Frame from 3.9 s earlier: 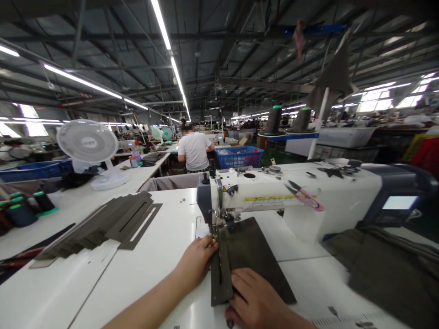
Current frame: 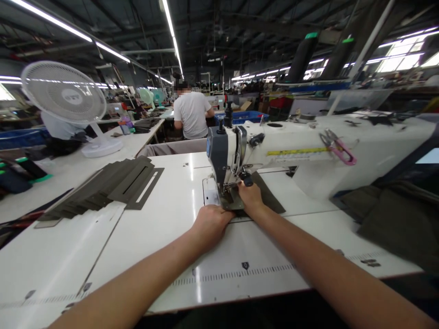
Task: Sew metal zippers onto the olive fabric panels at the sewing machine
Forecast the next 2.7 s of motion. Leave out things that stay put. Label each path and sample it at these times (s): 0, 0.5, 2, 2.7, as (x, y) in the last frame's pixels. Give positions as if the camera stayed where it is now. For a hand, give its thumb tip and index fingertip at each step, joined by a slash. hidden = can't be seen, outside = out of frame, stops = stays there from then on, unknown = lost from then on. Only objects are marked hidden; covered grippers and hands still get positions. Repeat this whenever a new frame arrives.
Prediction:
left hand: (228, 219)/(233, 220) (225, 222)/(231, 211) (223, 205)/(228, 207) (225, 197)/(225, 202)
right hand: (239, 186)/(237, 191) (242, 226)/(231, 220) (238, 206)/(227, 200) (234, 196)/(227, 199)

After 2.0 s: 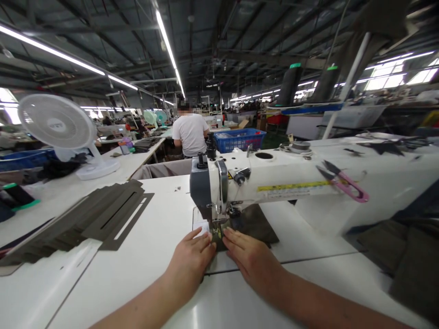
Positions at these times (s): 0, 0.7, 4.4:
olive fabric panel with metal zipper: (241, 226) (238, 223) (259, 256)
left hand: (213, 251)/(220, 251) (216, 238)/(217, 243) (214, 247)/(218, 240)
right hand: (231, 250)/(219, 241) (227, 236)/(220, 238) unknown

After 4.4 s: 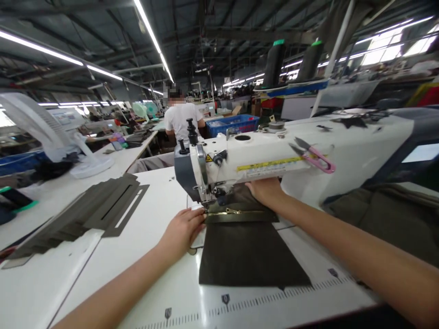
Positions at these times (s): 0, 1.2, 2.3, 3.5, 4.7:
olive fabric panel with metal zipper: (244, 228) (240, 226) (236, 222) (215, 261) (240, 223)
left hand: (204, 224)/(209, 219) (206, 224)/(208, 222) (204, 217)/(204, 220) (205, 249)/(216, 242) (197, 218)/(203, 218)

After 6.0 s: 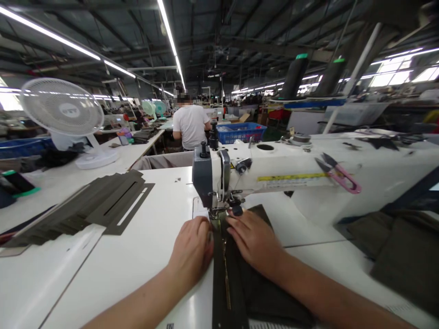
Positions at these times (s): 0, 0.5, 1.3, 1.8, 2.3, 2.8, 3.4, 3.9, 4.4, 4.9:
olive fabric panel with metal zipper: (247, 260) (245, 263) (245, 262) (243, 249) (245, 252) (247, 251) (246, 243) (243, 231) (239, 228) (240, 226)
left hand: (210, 239)/(215, 233) (213, 240)/(222, 234) (215, 240)/(224, 235) (211, 236)/(220, 231) (210, 257)/(220, 251) (212, 258)/(222, 250) (212, 252)/(222, 245) (214, 234)/(221, 233) (210, 231)/(216, 233) (210, 239)/(222, 232)
right hand: (234, 225)/(228, 220) (223, 240)/(217, 225) (223, 240)/(216, 226) (224, 235)/(216, 230) (233, 291)/(221, 275) (233, 295)/(220, 272) (233, 283)/(220, 270) (226, 257)/(217, 249) (222, 231)/(222, 226) (223, 219)/(229, 222)

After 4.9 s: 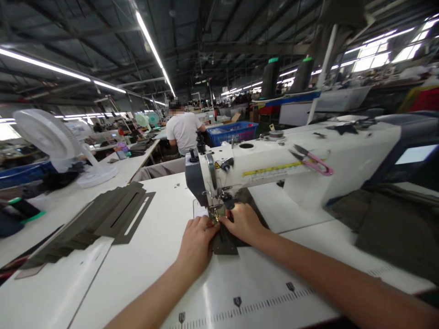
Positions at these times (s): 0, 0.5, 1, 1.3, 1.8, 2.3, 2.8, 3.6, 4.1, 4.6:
olive fabric panel with metal zipper: (237, 219) (239, 217) (240, 218) (237, 221) (240, 218) (238, 214) (238, 215) (235, 209) (234, 207) (232, 206)
left hand: (211, 235)/(222, 227) (212, 235)/(222, 228) (214, 234)/(222, 230) (212, 237)/(218, 230) (211, 243)/(222, 234) (211, 234)/(221, 226) (214, 234)/(215, 235) (211, 228)/(217, 225) (214, 224)/(217, 225) (215, 220)/(216, 222)
right hand: (221, 215)/(227, 217) (221, 207)/(227, 209) (222, 205)/(227, 206) (222, 238)/(218, 227) (229, 254)/(218, 236) (228, 239)/(216, 226) (226, 236)/(219, 231) (225, 229)/(217, 222) (225, 222)/(218, 221) (223, 219)/(216, 220)

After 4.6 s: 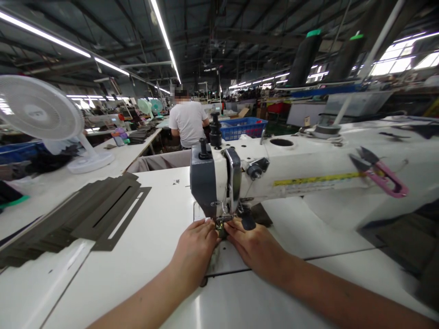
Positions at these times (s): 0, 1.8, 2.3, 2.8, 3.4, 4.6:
olive fabric panel with metal zipper: (244, 218) (262, 274) (261, 246) (270, 253) (267, 253) (264, 244)
left hand: (222, 235)/(221, 237) (236, 307)/(238, 316) (323, 318)/(317, 278) (217, 253)/(225, 247) (216, 242)/(223, 243) (212, 235)/(220, 236)

